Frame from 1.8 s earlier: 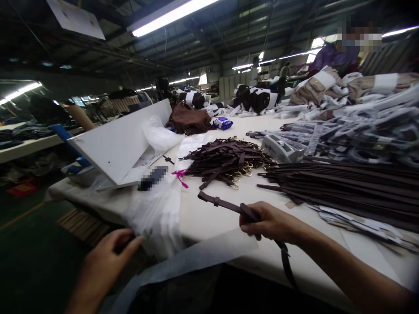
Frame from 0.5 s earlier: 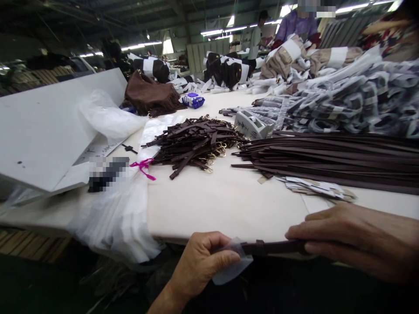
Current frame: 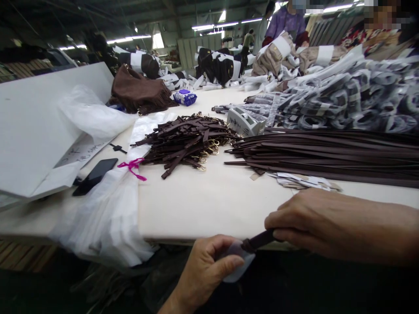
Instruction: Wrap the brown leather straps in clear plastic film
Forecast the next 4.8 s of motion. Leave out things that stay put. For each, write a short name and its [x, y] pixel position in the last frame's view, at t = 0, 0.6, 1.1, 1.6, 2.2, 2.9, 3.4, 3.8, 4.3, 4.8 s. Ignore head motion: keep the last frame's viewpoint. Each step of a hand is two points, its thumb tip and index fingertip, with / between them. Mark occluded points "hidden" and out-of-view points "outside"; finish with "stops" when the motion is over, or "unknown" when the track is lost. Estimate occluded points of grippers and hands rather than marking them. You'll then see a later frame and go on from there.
brown leather strap: [261, 239] [253, 236] [248, 243] [249, 239] [250, 236] [243, 245] [245, 239] [240, 237] [240, 240] [235, 238]
clear plastic film sleeve: [237, 261] [228, 248] [234, 252] [234, 266] [234, 264] [230, 254] [230, 253] [230, 248] [226, 246] [226, 241]
left hand: [243, 261]/[242, 253] [238, 252]/[233, 229] [251, 261]/[228, 213] [232, 248]/[230, 258] [231, 250]/[231, 257] [238, 254]/[244, 253] [238, 256]/[227, 229] [232, 253]/[227, 217] [233, 251]/[224, 216] [223, 245]/[227, 240]
right hand: [280, 231]/[289, 244] [271, 237]/[277, 244] [271, 239]/[273, 247] [267, 238]/[271, 245] [266, 236]/[274, 244] [260, 255]/[254, 252] [249, 242]/[245, 246] [242, 237]/[241, 243] [243, 244]/[241, 249] [239, 239]/[240, 246]

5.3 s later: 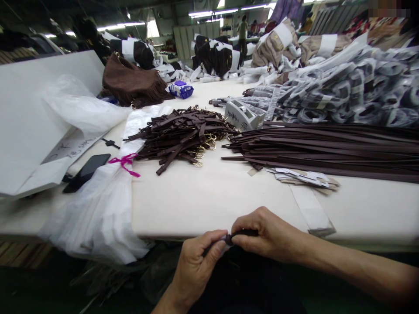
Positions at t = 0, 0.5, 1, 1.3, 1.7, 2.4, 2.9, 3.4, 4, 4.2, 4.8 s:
brown leather strap: [233, 236] [233, 241] [231, 243] [216, 250] [215, 254] [206, 264] [211, 267] [214, 257] [202, 261] [198, 269] [199, 289]
clear plastic film sleeve: [223, 244] [222, 248] [222, 248] [212, 252] [212, 256] [205, 265] [210, 268] [199, 264] [186, 267] [191, 271] [195, 291]
left hand: [222, 244]/[228, 234] [223, 239]/[225, 250] [221, 250]/[230, 248] [224, 257]/[225, 255] [224, 260]/[227, 256] [221, 285]/[227, 260] [223, 283]/[229, 253] [223, 292]/[216, 231] [203, 287]/[192, 284] [210, 299]/[204, 284] outside/[218, 296]
right hand: [238, 241]/[232, 246] [236, 247]/[238, 256] [232, 249]/[230, 255] [222, 254]/[223, 257] [226, 255]/[217, 252] [215, 267]/[211, 265] [224, 267]/[220, 261] [223, 268]/[219, 256] [210, 265]/[212, 264] [204, 274]/[206, 269] [208, 304]/[209, 295]

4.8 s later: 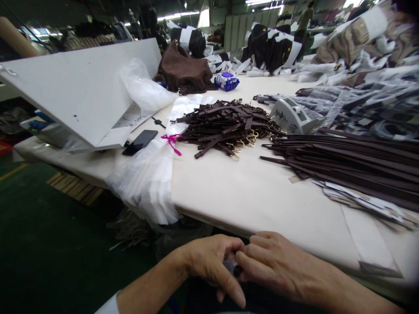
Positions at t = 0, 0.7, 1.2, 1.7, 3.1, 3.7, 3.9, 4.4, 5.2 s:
brown leather strap: [232, 264] [236, 253] [228, 237] [222, 244] [223, 233] [220, 248] [220, 251] [215, 240] [209, 235]
clear plastic film sleeve: [228, 264] [223, 252] [218, 241] [216, 243] [212, 230] [212, 247] [214, 249] [207, 241] [205, 234]
left hand: outside/[248, 277] [248, 281]/[235, 261] [226, 251]/[226, 224] [230, 253]/[228, 224] [211, 234]/[213, 238] [216, 247]/[216, 243] [221, 246]/[215, 250] [215, 246]/[214, 236] [197, 244]/[208, 238]
right hand: [242, 280]/[240, 273] [248, 257]/[254, 263] [238, 232]/[245, 244] [228, 248]/[229, 257] [230, 229]/[241, 243] [224, 252]/[228, 258] [225, 253]/[229, 261] [218, 230]/[226, 244] [209, 225]/[218, 237]

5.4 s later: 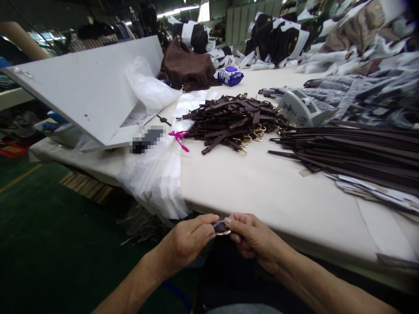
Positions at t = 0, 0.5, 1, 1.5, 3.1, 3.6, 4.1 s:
brown leather strap: [221, 228] [211, 230] [225, 242] [237, 212] hidden hidden [142, 188]
clear plastic film sleeve: [217, 227] [212, 230] [224, 246] [203, 218] hidden hidden [145, 216]
left hand: [209, 236]/[214, 236] [224, 246]/[217, 217] [228, 240]/[222, 243] [231, 217]/[214, 222] unknown
right hand: [223, 218]/[232, 229] [223, 225]/[230, 238] [231, 242]/[238, 242] [252, 219]/[254, 209] unknown

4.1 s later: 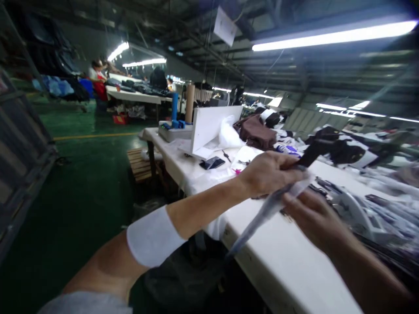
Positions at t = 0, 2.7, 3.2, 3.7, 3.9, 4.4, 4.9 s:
brown leather strap: [278, 196] [281, 207] [290, 211] [289, 230] [280, 238] [275, 207] [286, 261]
clear plastic film sleeve: [268, 209] [281, 207] [290, 211] [289, 230] [280, 238] [275, 207] [286, 261]
left hand: [319, 177]/[311, 185] [295, 194]/[276, 199] [302, 183]/[320, 218] [296, 233]/[273, 233] [275, 237]/[265, 266] [275, 179]/[293, 190] outside/[288, 289]

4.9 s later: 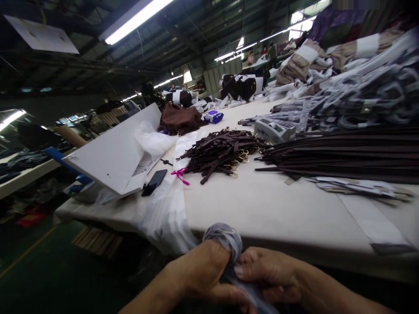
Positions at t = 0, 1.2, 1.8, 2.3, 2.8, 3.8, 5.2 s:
brown leather strap: [224, 242] [259, 250] [263, 206] [262, 204] [256, 205] [243, 200] [258, 209]
clear plastic film sleeve: [224, 242] [259, 250] [263, 206] [262, 204] [256, 205] [242, 198] [257, 207]
tan paper strip: [289, 181] [289, 181] [289, 181] [289, 181] [297, 207] [266, 216] [257, 224]
right hand: [233, 267]/[239, 289] [278, 269]/[254, 249] [278, 223]/[270, 218] [279, 218]/[274, 212] [301, 221]/[291, 207] [293, 231]/[275, 222] [287, 240]/[276, 235]

